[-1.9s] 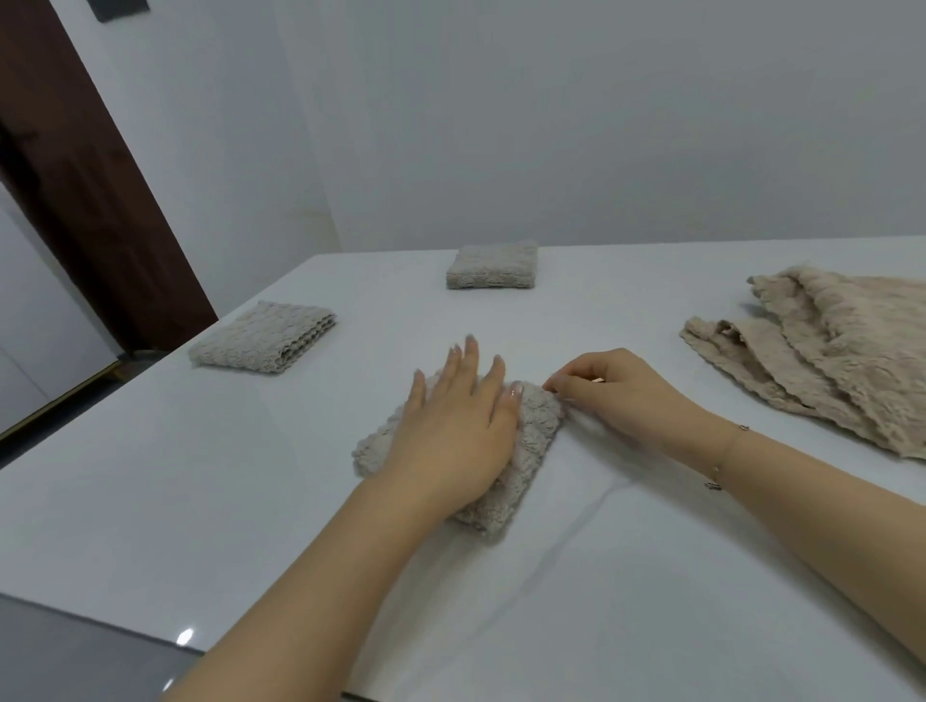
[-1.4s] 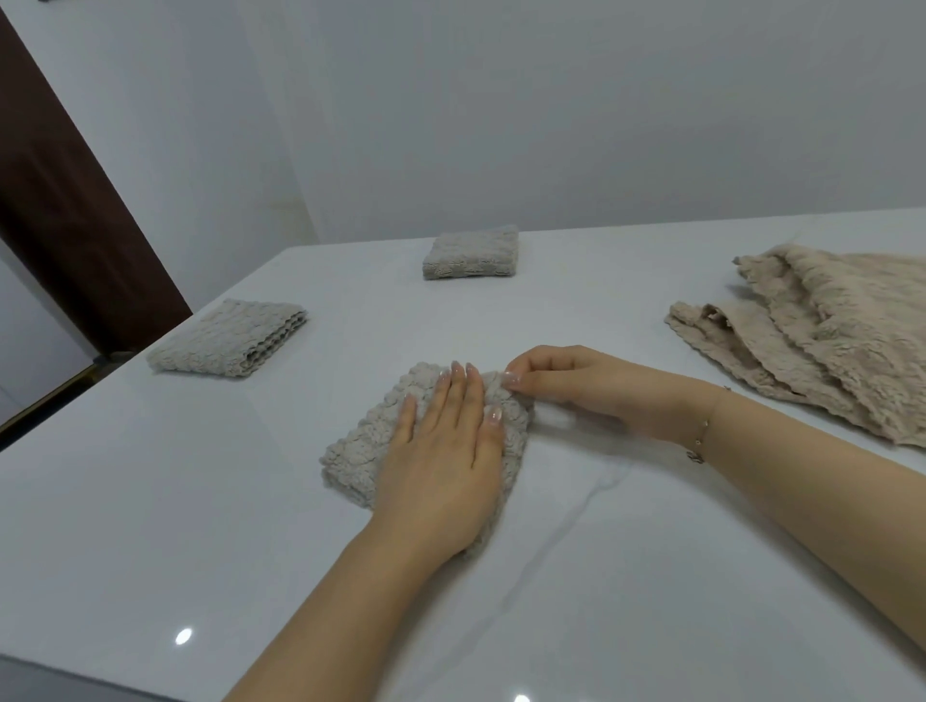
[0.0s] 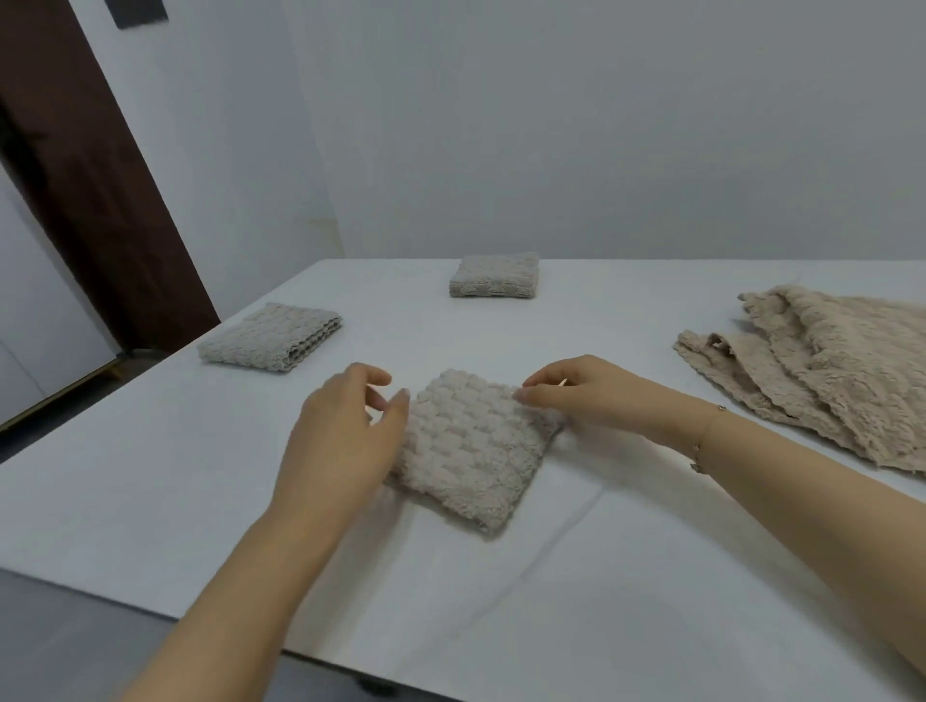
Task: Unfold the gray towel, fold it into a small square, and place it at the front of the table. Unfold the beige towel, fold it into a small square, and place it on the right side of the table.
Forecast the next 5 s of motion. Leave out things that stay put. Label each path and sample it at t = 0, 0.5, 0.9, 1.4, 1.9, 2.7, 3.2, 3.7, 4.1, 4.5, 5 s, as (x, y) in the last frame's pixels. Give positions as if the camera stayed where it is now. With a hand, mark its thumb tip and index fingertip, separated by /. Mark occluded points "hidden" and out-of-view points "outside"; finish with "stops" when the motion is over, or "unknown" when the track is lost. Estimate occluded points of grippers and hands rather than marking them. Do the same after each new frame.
gray textured towel: (467, 449) (481, 455) (411, 499) (410, 510) (433, 486) stops
beige textured towel: (846, 365) (846, 365) (846, 365) (846, 365) (846, 365) (846, 365) (846, 365) (846, 401) (831, 396) (792, 325) (591, 296)
left hand: (403, 386)/(394, 374) (409, 412)/(400, 422) (389, 412)/(385, 406) (386, 429)/(367, 403) (385, 406)/(383, 377) (475, 451)/(469, 402) (654, 331)/(639, 305) (804, 336)/(765, 328) (763, 355)/(754, 359) (641, 313)/(642, 308) (501, 295)/(524, 298)
right hand: (514, 391)/(524, 406) (507, 432)/(503, 437) (456, 526)/(469, 506) (469, 498)/(502, 454) (520, 457)/(524, 457) (543, 469)/(529, 436) (729, 359)/(709, 332) (832, 320)/(833, 310) (827, 302)/(849, 318) (858, 208)/(845, 229) (634, 216)/(624, 215)

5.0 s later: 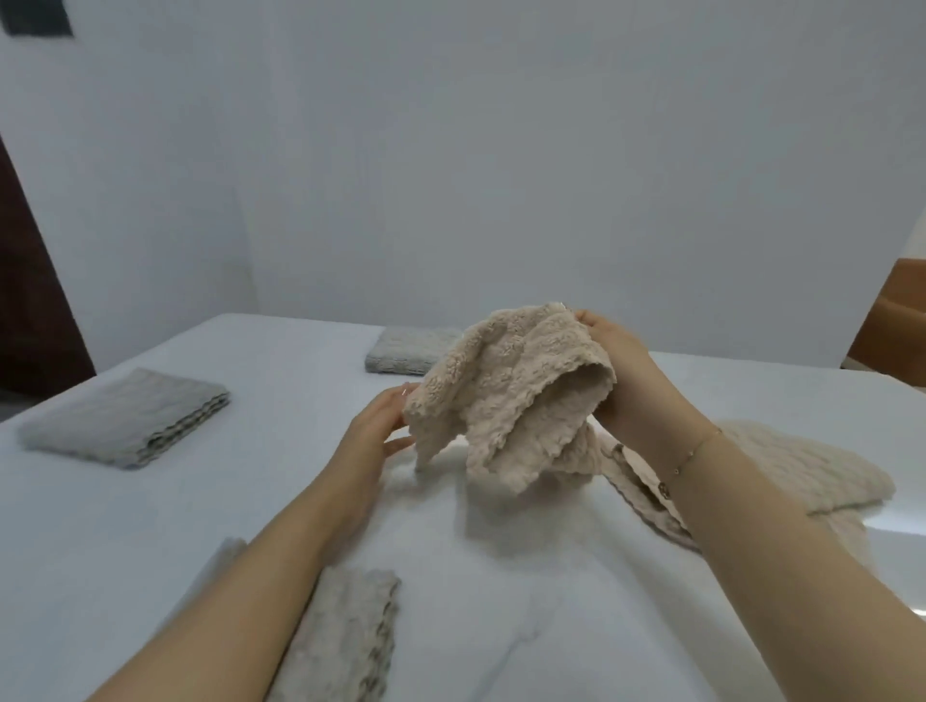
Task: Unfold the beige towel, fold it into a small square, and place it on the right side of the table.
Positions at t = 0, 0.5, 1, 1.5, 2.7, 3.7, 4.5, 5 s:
beige textured towel: (509, 394) (473, 425) (458, 455) (455, 466) (473, 446) (566, 339) (473, 489) (457, 507)
left hand: (413, 392)/(438, 396) (415, 402)/(421, 406) (405, 413)/(424, 418) (387, 419)/(376, 404) (371, 350)/(385, 371) (342, 106)/(360, 158) (315, 269)/(321, 306) (346, 383)/(347, 408)
right hand: (553, 325)/(544, 324) (498, 364)/(473, 367) (509, 410)/(509, 401) (491, 443)/(477, 414) (543, 402)/(562, 412) (749, 182)/(711, 191) (585, 324)/(576, 336) (551, 396)/(548, 403)

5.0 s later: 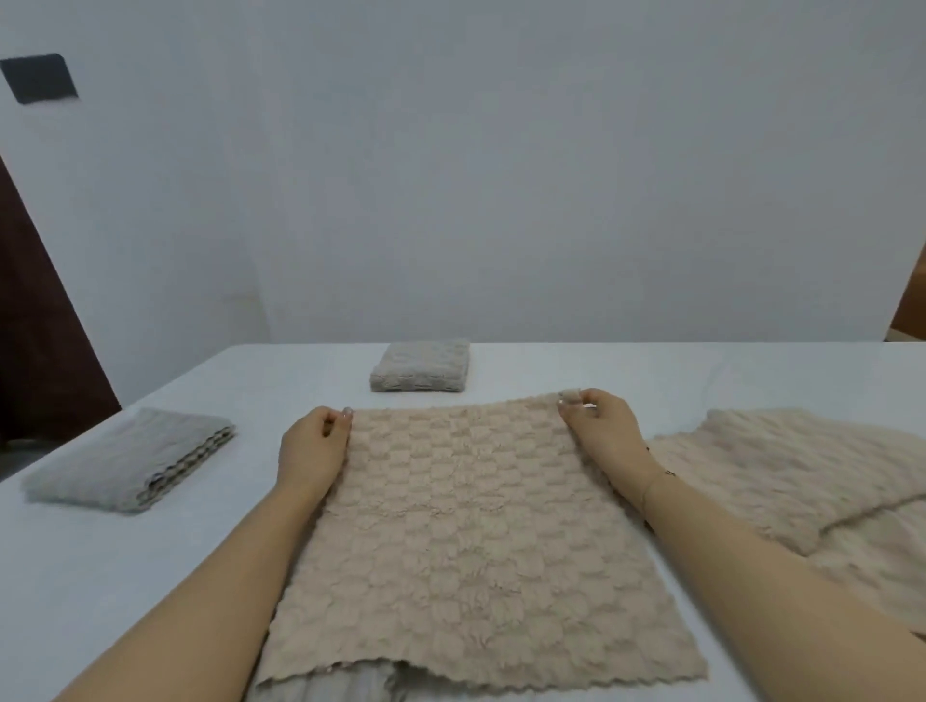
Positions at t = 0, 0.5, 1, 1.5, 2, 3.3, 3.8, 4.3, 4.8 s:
beige textured towel: (470, 528) (470, 507) (471, 499) (483, 501) (483, 501) (469, 482) (488, 526) (479, 509) (495, 490)
left hand: (345, 404)/(349, 431) (350, 396)/(347, 418) (353, 380)/(345, 400) (436, 434)/(424, 408) (409, 427)/(390, 402) (409, 548)/(422, 538) (393, 515)/(395, 517) (380, 467)/(373, 470) (424, 434)/(393, 452)
right hand: (563, 398)/(561, 406) (553, 387)/(559, 405) (556, 382)/(560, 376) (494, 421)/(502, 397) (524, 413)/(547, 385) (579, 552)/(570, 546) (598, 531)/(591, 529) (602, 471)/(600, 482) (583, 453)/(628, 460)

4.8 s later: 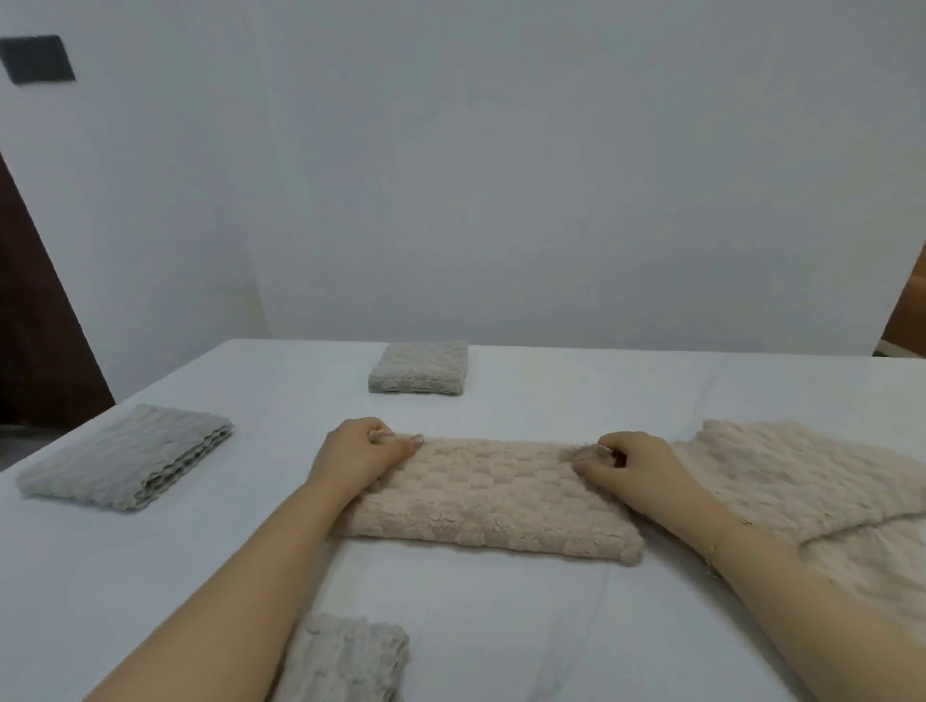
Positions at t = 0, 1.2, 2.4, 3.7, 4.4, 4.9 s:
beige textured towel: (489, 496) (491, 484) (493, 488) (486, 497) (395, 481) (396, 484)
left hand: (421, 439)/(389, 456) (394, 422)/(376, 430) (458, 461)/(449, 427) (503, 475)/(503, 482) (309, 436)/(312, 444) (306, 466)/(309, 474)
right hand: (578, 463)/(622, 471) (582, 437)/(602, 458) (552, 472)/(562, 442) (585, 492)/(551, 443) (422, 432)/(420, 435) (411, 437)/(421, 451)

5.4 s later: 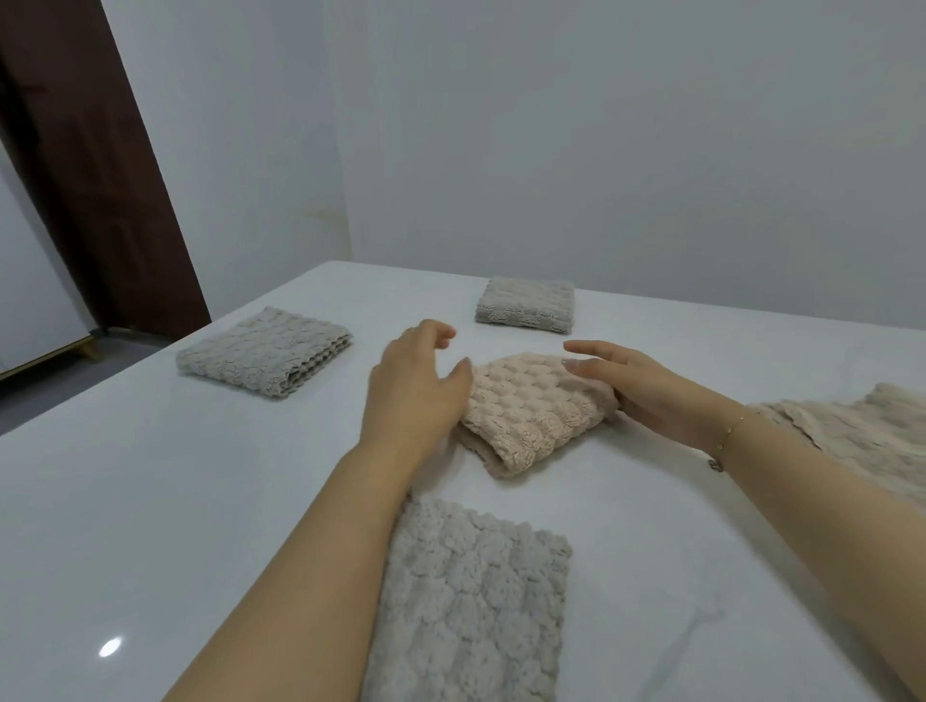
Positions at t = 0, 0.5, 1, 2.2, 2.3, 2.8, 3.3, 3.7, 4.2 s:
beige textured towel: (527, 410) (527, 413) (527, 413) (527, 413) (524, 414) (542, 398) (753, 331) (896, 312) (865, 343)
left hand: (463, 353)/(454, 330) (519, 412)/(515, 381) (518, 406)/(527, 379) (504, 393)/(472, 365) (467, 378)/(435, 370) (491, 373)/(457, 359) (686, 312)/(649, 295) (736, 383)/(715, 364) (727, 358)/(714, 336)
right hand: (562, 372)/(553, 352) (581, 407)/(568, 375) (579, 398)/(583, 378) (583, 363)/(558, 366) (582, 349)/(575, 364) (552, 395)/(545, 385) (786, 301)/(780, 279) outside (898, 325)/(886, 333)

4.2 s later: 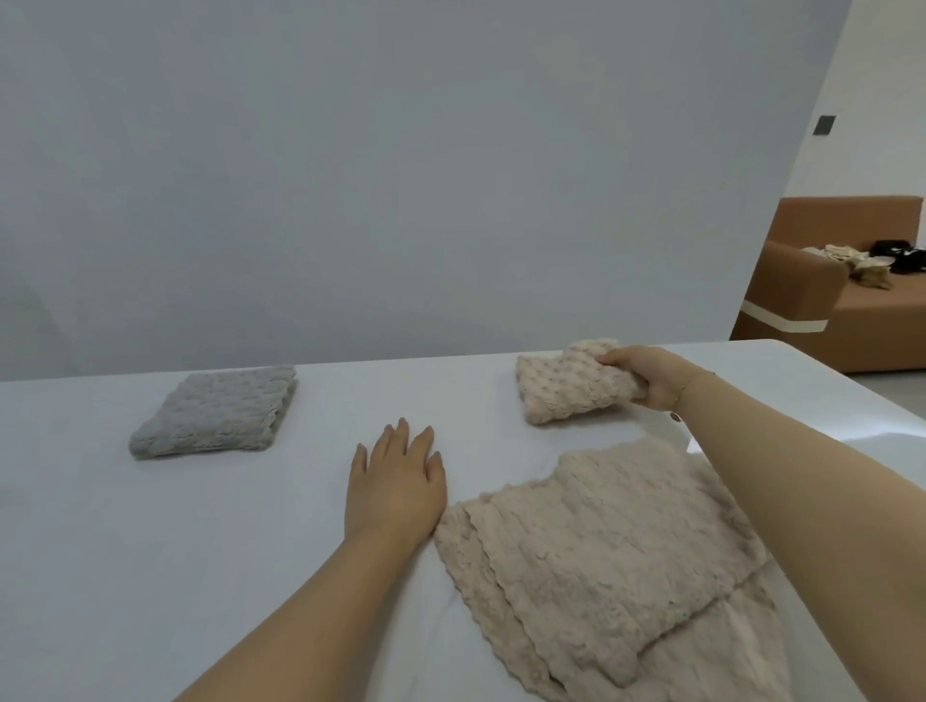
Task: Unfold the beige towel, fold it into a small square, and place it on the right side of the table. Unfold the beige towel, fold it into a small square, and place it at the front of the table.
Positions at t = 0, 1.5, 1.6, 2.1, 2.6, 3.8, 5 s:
beige textured towel: (615, 550) (628, 551) (626, 555) (553, 607) (184, 641) (186, 646) (166, 638)
left hand: (429, 447)/(426, 414) (404, 513)/(429, 504) (405, 520)/(430, 510) (210, 550)/(251, 522) outside outside outside
right hand: (595, 362)/(593, 366) (587, 525)/(602, 513) (589, 514)/(605, 513) (486, 399)/(494, 414) (93, 465)/(118, 483) outside (260, 476)/(270, 506)

